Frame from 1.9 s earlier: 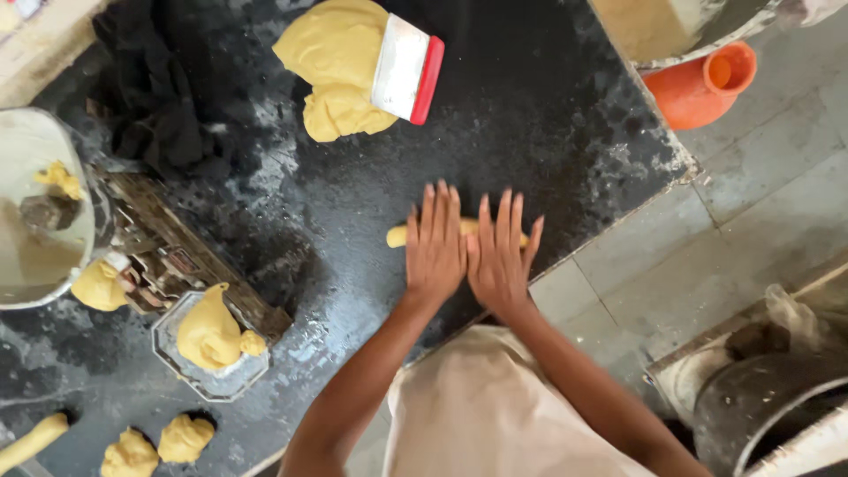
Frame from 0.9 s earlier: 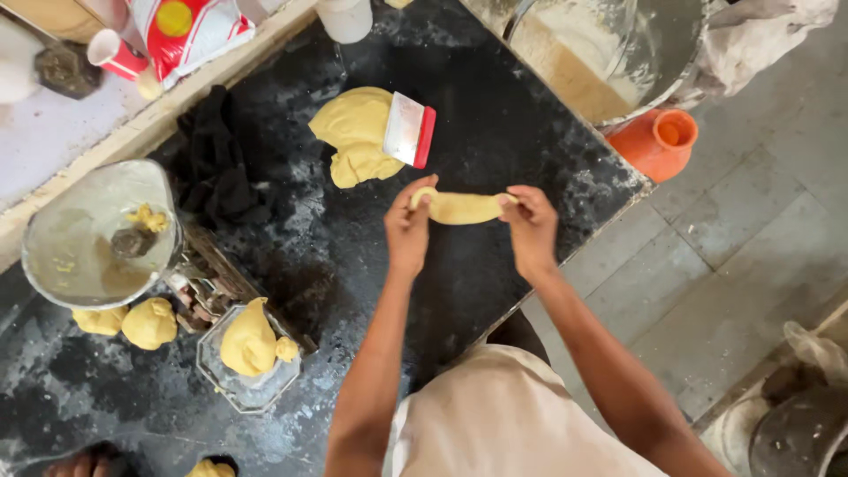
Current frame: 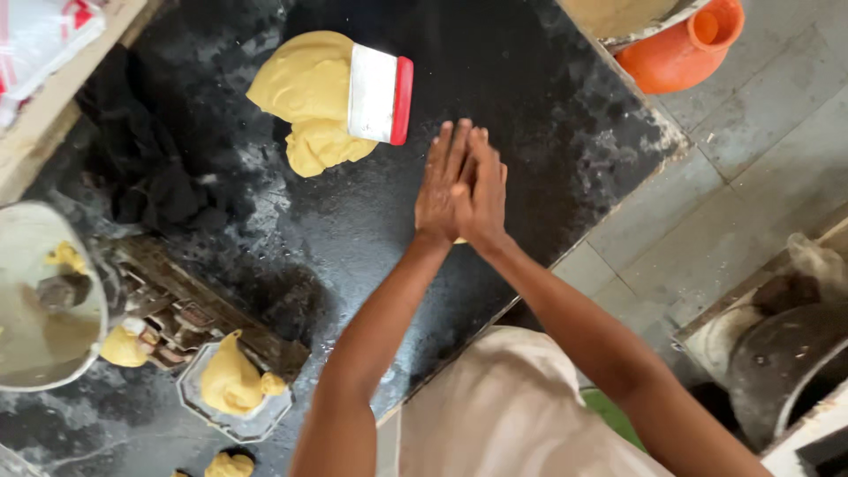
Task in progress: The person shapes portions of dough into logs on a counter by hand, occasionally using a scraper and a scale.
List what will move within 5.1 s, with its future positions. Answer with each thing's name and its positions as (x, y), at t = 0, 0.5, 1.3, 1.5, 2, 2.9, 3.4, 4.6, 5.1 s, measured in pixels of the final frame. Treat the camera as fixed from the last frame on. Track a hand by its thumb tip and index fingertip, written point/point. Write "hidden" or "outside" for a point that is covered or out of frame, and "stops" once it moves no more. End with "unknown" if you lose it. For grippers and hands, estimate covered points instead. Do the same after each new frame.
yellow dough portion: (460, 225) (450, 228) (455, 217) (460, 219) (463, 239) (459, 204) (443, 204) (453, 194) (451, 152)
left hand: (474, 165)/(469, 117) (374, 176)/(355, 141) (468, 159)/(455, 117) (457, 210)/(457, 190) (452, 248)/(451, 235) (451, 204)/(451, 165) (445, 235)/(442, 211) (464, 198)/(458, 147) (468, 111)/(462, 80)
right hand: (449, 172)/(472, 125) (463, 167)/(484, 104) (453, 144)/(472, 100) (445, 210)/(463, 183) (457, 263)/(467, 225) (550, 144)/(562, 77) (455, 172)/(475, 108) (428, 263)/(472, 167) (431, 170)/(436, 69)

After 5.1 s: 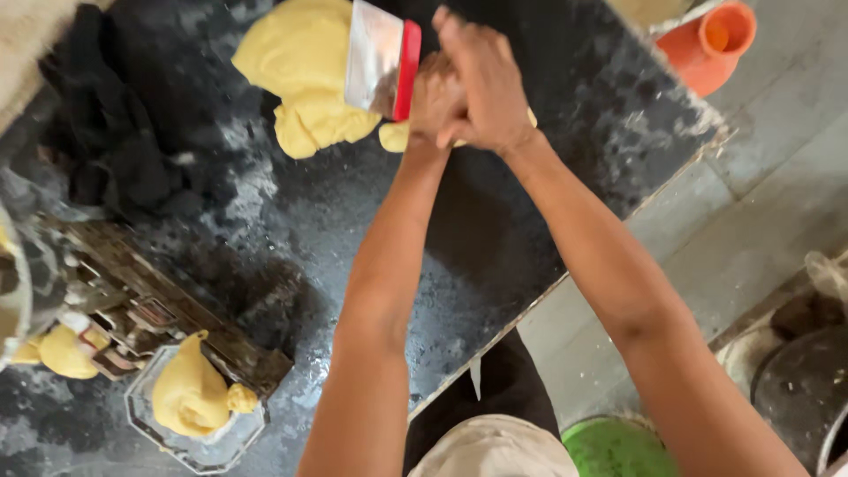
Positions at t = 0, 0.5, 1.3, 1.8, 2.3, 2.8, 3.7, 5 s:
yellow dough portion: (457, 130) (440, 133) (480, 254) (440, 154) (466, 213) (450, 190) (436, 170) (427, 170)
left hand: (475, 88)/(469, 53) (383, 199)/(343, 175) (466, 286)/(428, 260) (434, 76)/(414, 34) (517, 306)/(475, 242) (501, 301)/(445, 213) (445, 187)/(365, 138) (452, 182)/(388, 138)
right hand: (435, 148)/(445, 30) (372, 133)/(395, 84) (521, 271)/(537, 224) (421, 127)/(411, 39) (496, 316)/(503, 221) (454, 276)/(460, 196) (425, 185)/(407, 149) (427, 179)/(424, 119)

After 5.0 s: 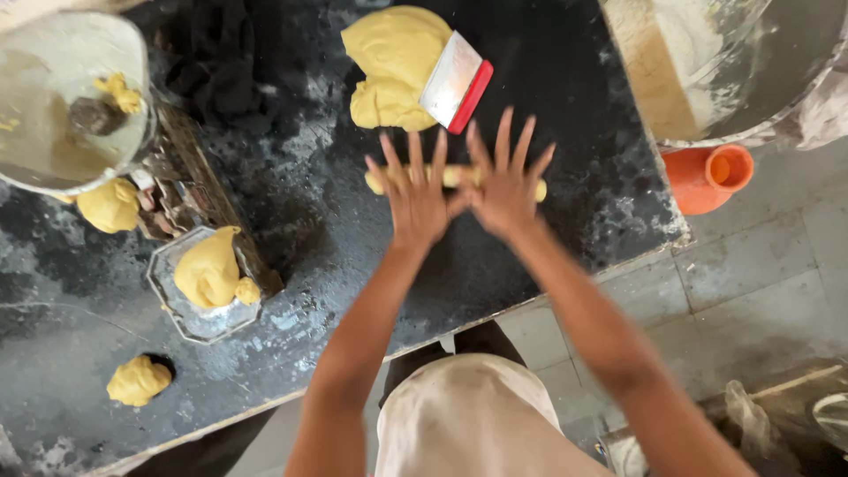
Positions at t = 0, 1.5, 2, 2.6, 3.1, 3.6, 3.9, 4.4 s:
yellow dough portion: (456, 178) (455, 183) (223, 246) (2, 342) stops
yellow dough portion: (209, 270) (209, 270) (209, 270) (209, 270) (196, 261) (341, 301) (208, 325) (197, 283)
left hand: (479, 193)/(442, 134) (398, 200)/(374, 186) (30, 394)/outside (185, 360)/(128, 318) (173, 272)/(168, 262) (286, 320)/(314, 256) (226, 336)/(170, 323) (89, 333)/(132, 299)
right hand: (459, 182)/(476, 132) (506, 230)/(525, 201) (239, 328)/(224, 298) (223, 390)/(213, 373) (373, 343)/(374, 326) (342, 326)/(345, 271) (345, 349)/(334, 287) (367, 313)/(358, 266)

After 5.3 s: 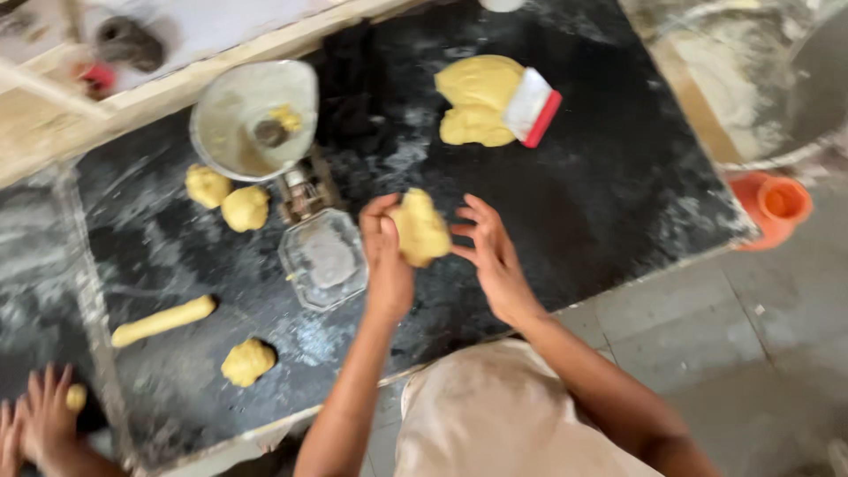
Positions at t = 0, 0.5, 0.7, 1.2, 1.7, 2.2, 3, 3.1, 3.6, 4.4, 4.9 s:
yellow dough portion: (420, 227) (551, 227) (542, 196) (605, 131) (538, 189) (533, 227) (519, 216) (515, 224) stops
left hand: (381, 224)/(393, 203) (465, 189)/(440, 157) (465, 198)/(448, 165) (470, 194)/(450, 168) (466, 196)/(448, 171) (467, 195)/(450, 171) (467, 195)/(456, 172) (464, 189)/(457, 168) (538, 169)/(535, 138) (501, 303)/(517, 225) (524, 236)/(526, 192)
right hand: (483, 230)/(470, 206) (516, 242)/(526, 232) (533, 179)/(550, 162) (597, 167)/(606, 153) (533, 182)/(550, 173) (523, 229)/(526, 215) (497, 228)/(516, 213) (514, 208)/(514, 204) (565, 162)/(584, 150) (501, 258)/(525, 228) (550, 213)/(546, 196)

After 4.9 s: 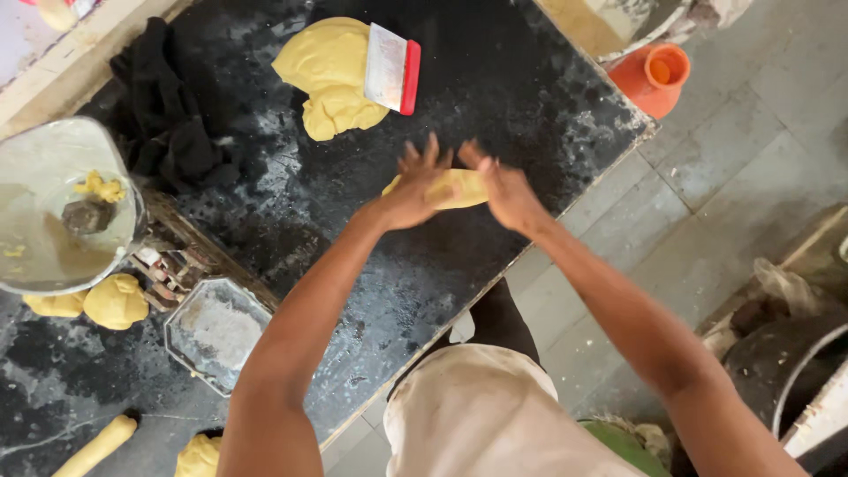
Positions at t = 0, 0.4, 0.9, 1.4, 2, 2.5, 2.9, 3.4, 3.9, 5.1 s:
yellow dough portion: (444, 188) (450, 205) (439, 188) (444, 180) (437, 174) (449, 158) (419, 181) (425, 171) (433, 179) (439, 173)
left hand: (462, 203)/(444, 149) (451, 207)/(442, 170) (427, 130)/(401, 98) (414, 200)/(388, 171) (403, 142)/(383, 96) (458, 122)/(452, 72) (333, 116)/(297, 84) (456, 138)/(449, 101) (431, 175)/(435, 160) (448, 173)/(448, 134)
right hand: (479, 167)/(467, 146) (455, 208)/(463, 169) (438, 144)/(439, 103) (480, 185)/(490, 178) (460, 133)/(453, 137) (432, 134)/(461, 81) (463, 85)/(512, 31) (454, 114)/(462, 83) (419, 168)/(439, 151) (414, 214)/(458, 149)

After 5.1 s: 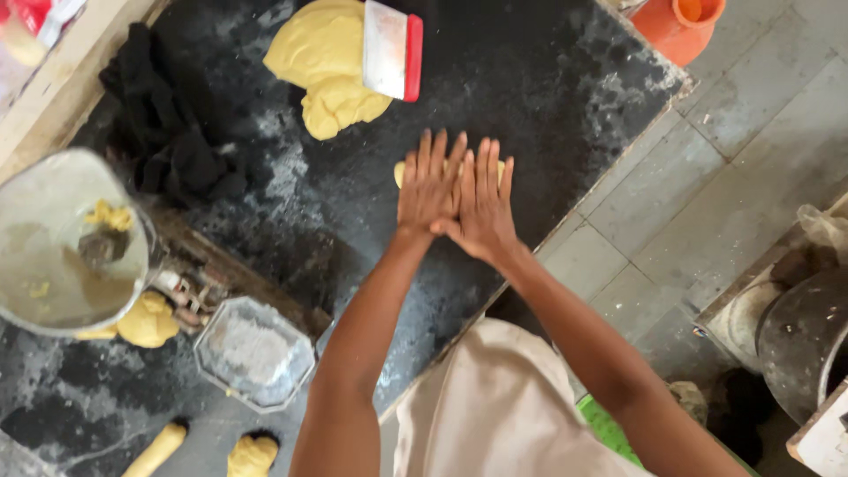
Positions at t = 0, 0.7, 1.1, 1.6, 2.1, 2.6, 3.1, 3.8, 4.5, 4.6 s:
yellow dough portion: (454, 174) (441, 155) (450, 148) (449, 176) (442, 153) (447, 129) (438, 130) (457, 224) (441, 204) (439, 192)
left hand: (463, 171)/(461, 130) (445, 187)/(437, 165) (446, 167)/(439, 165) (455, 187)/(457, 142) (458, 185)/(442, 142) (463, 147)/(455, 101) (406, 161)/(372, 144) (465, 228)/(441, 187) (462, 224)/(447, 181) (461, 205)/(463, 176)
right hand: (431, 218)/(473, 147) (460, 104)/(492, 37) (447, 65)/(447, 33) (422, 238)/(455, 162) (456, 246)/(474, 152) (439, 163)/(475, 83) (416, 147)/(419, 105) (466, 268)/(464, 226) (452, 265)/(462, 179) (434, 239)/(439, 156)

